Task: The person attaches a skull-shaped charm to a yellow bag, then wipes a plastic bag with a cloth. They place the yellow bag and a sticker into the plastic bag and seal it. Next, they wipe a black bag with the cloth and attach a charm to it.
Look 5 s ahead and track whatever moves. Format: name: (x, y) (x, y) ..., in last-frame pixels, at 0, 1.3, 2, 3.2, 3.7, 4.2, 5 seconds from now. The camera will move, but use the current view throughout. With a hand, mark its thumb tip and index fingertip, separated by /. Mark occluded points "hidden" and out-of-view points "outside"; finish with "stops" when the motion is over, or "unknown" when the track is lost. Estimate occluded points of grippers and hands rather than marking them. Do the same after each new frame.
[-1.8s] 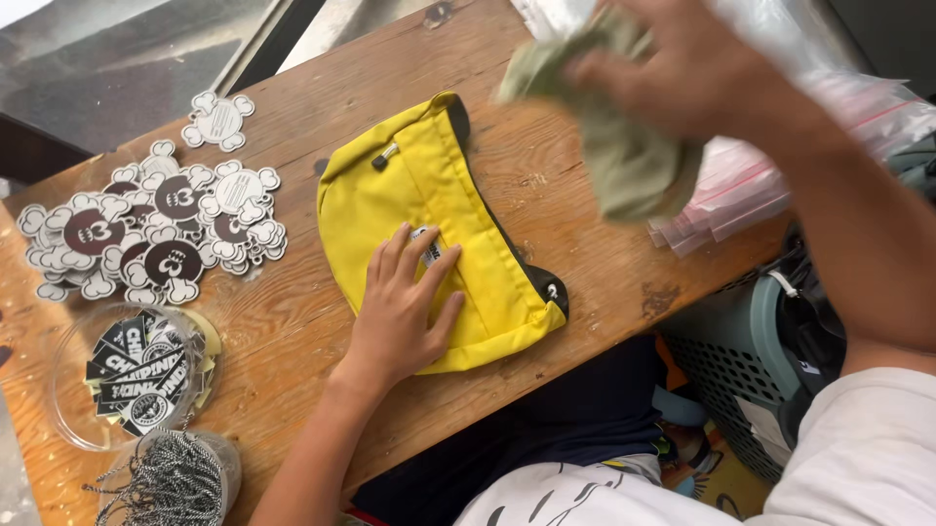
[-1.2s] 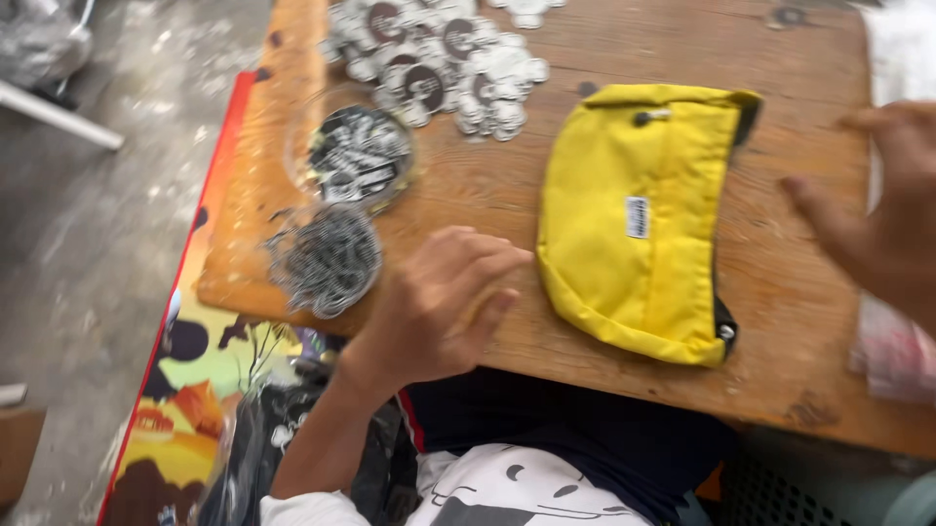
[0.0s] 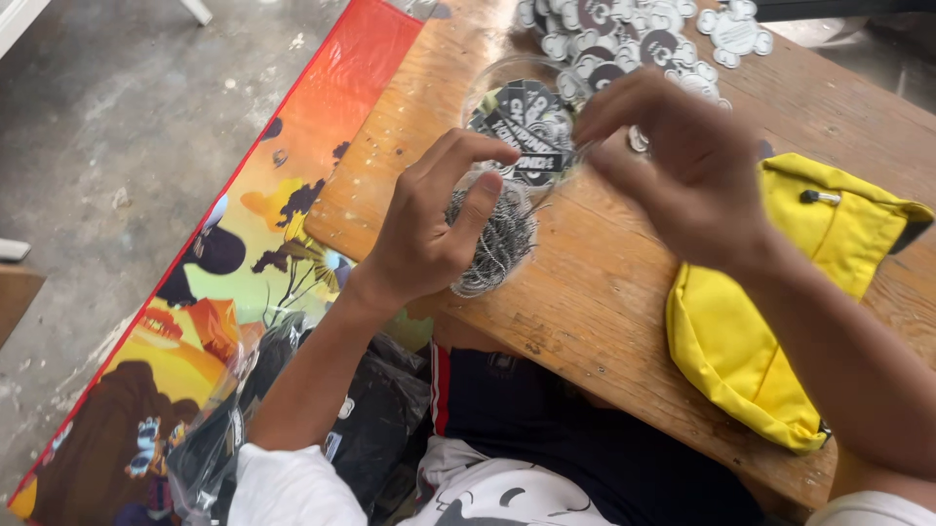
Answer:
skull-shaped charm: (734, 31) (739, 29) outside (825, 382) (822, 384) (831, 386) (825, 379)
metal ball chain: hidden hidden hidden (851, 382) (849, 385) (853, 388) (872, 386)
left hand: (493, 176)/(514, 161) (764, 101)/(750, 110) outside (842, 372)/(862, 340) (836, 376)/(860, 346) (837, 376)/(864, 346) (831, 371)/(862, 341)
right hand: (583, 152)/(586, 141) outside/(772, 30) outside (860, 388)/(849, 370) (848, 390)/(841, 375) (855, 391)/(842, 380) (879, 400)/(885, 380)

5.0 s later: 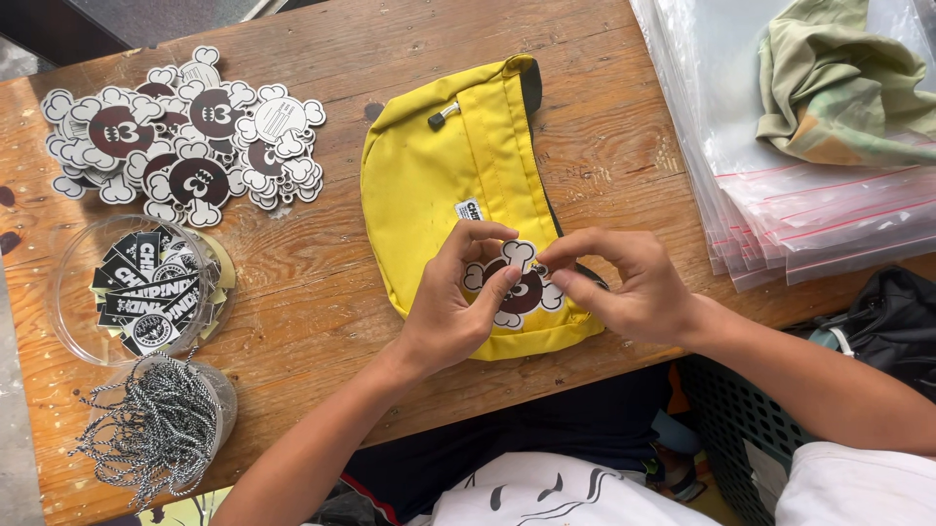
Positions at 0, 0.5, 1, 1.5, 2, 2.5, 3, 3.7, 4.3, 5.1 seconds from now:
skull-shaped charm: (516, 286) (514, 289) (517, 296) (534, 301) (508, 290) (493, 276) (493, 275) (491, 274) stops
metal ball chain: (543, 267) (545, 272) (553, 278) (563, 282) (577, 260) (577, 276) (584, 271) (587, 274) stops
left hand: (516, 276)/(512, 234) (509, 273)/(516, 237) (507, 274)/(530, 251) (522, 280)/(546, 250) (567, 288)/(590, 276) (578, 279)/(586, 273) stops
right hand: (559, 272)/(543, 257) (563, 254)/(558, 254) (578, 250)/(582, 250) (590, 266)/(593, 263) (584, 246)/(581, 242) (588, 263)/(593, 254) (604, 263)/(609, 278) (605, 282)/(609, 286) (601, 325)/(602, 293) (624, 264)/(618, 262)

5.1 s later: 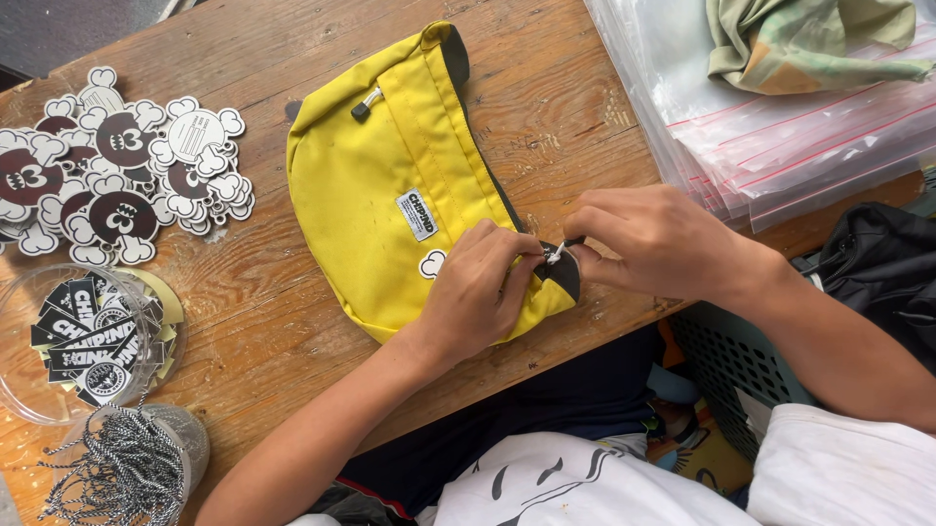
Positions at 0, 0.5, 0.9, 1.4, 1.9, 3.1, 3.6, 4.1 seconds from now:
left hand: (534, 256)/(542, 253) (527, 254)/(543, 253) (521, 254)/(543, 253) (518, 249)/(540, 253) (528, 255)/(540, 256) (540, 257)/(540, 262) (514, 256)/(526, 228) (506, 246)/(516, 228)
right hand: (578, 237)/(570, 237) (575, 230)/(566, 233) (574, 231)/(562, 235) (577, 232)/(559, 235) (568, 236)/(547, 240) (557, 266)/(559, 268) (566, 254)/(572, 265) (572, 229)/(576, 246)

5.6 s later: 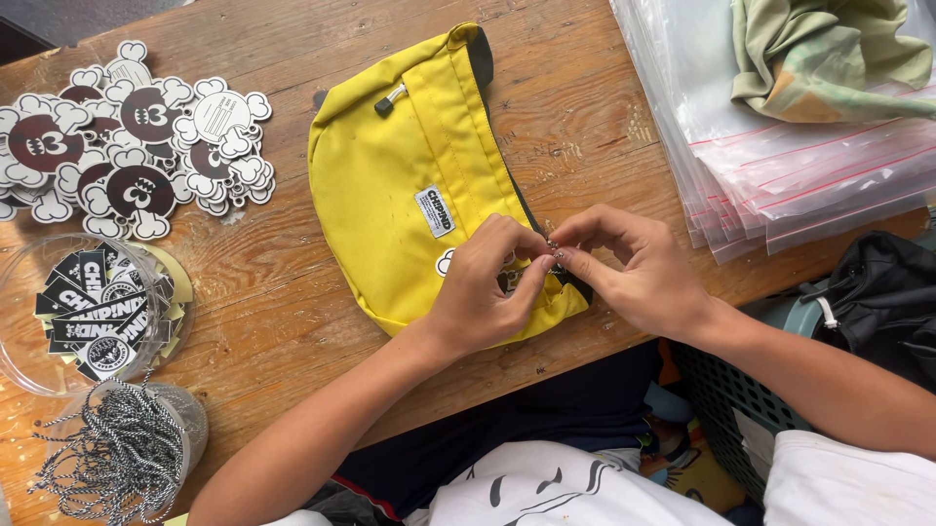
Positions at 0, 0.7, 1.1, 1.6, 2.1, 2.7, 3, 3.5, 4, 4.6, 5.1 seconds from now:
right hand: (558, 249)/(551, 236) (563, 256)/(555, 258) (557, 256)/(555, 257) (552, 255)/(556, 251) (559, 255)/(562, 260) (565, 256)/(568, 263) (561, 260)/(563, 275) (563, 251)/(560, 271) stops

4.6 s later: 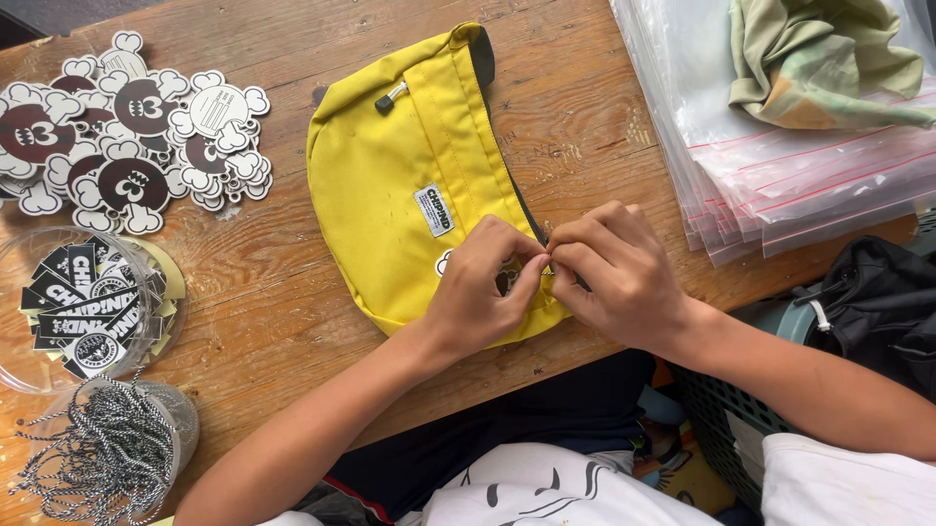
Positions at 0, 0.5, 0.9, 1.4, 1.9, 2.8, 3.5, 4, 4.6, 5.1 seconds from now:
yellow bag: (424, 187) (424, 187) (424, 187) (424, 187) (424, 187) (424, 187) (424, 187) (424, 187) (424, 187) (429, 210)
skull-shaped charm: (445, 264) (445, 263) (447, 264) (446, 264) (447, 263) (445, 264) (446, 268) (446, 267) (445, 262) (881, 401)
metal ball chain: (548, 260) (547, 260) (549, 263) (549, 263) (547, 263) (540, 279) (545, 268) (547, 270) (538, 270) (829, 412)
left hand: (543, 257)/(546, 258) (546, 257)/(547, 259) (546, 259)/(547, 262) (546, 258)/(549, 265) (538, 256)/(543, 265) (535, 260)/(543, 263) (541, 262)/(542, 266) (544, 261)/(542, 266) (541, 267)/(544, 264) (544, 393)/(543, 329)
right hand: (563, 250)/(559, 264) (558, 254)/(557, 264) (558, 256)/(559, 261) (565, 256)/(561, 270) (560, 260)/(555, 271) (557, 262)/(557, 269) (561, 257)/(558, 263) (570, 253)/(566, 259) (575, 236)/(580, 240) (437, 116)/(425, 50)

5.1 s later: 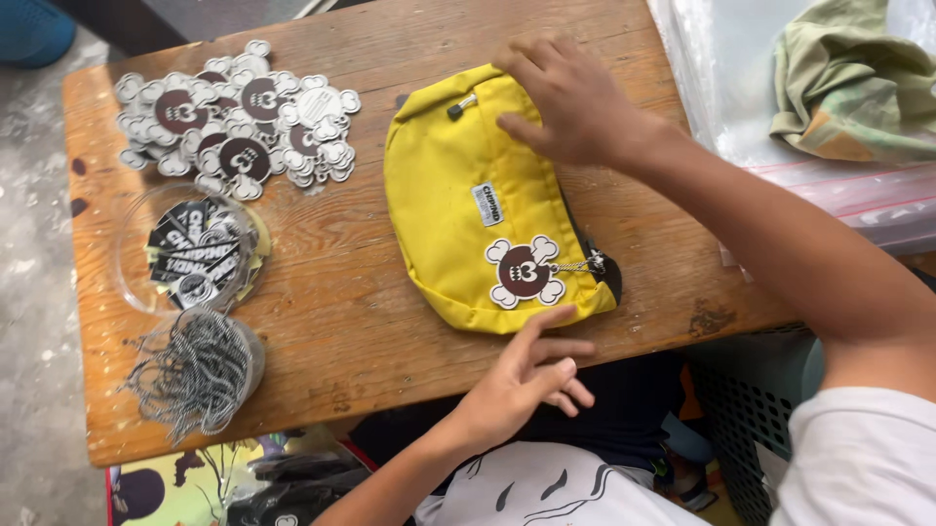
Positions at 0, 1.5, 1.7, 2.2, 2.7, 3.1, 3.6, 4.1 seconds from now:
yellow bag: (483, 202) outside outside (900, 446) stops
green cloth: (856, 85) (856, 85) (856, 85) (837, 76) (816, 70) (718, 97) (635, 197) (663, 239)
clear zip plastic bag: (819, 105) (819, 105) (819, 105) (819, 105) (802, 106) (664, 139) (579, 148) (579, 157)
left hand: (571, 364)/(575, 312) outside (896, 389)/(889, 383) (784, 190)/(787, 179) (780, 152)/(795, 155) (566, 242)/(555, 250) (498, 271)/(502, 269) (497, 264)/(506, 249)
right hand: (501, 120)/(498, 64) outside outside (843, 125)/(902, 41) (854, 52)/(876, 43) (747, 46)/(778, 18) (600, 206)/(628, 157) (637, 242)/(663, 200)

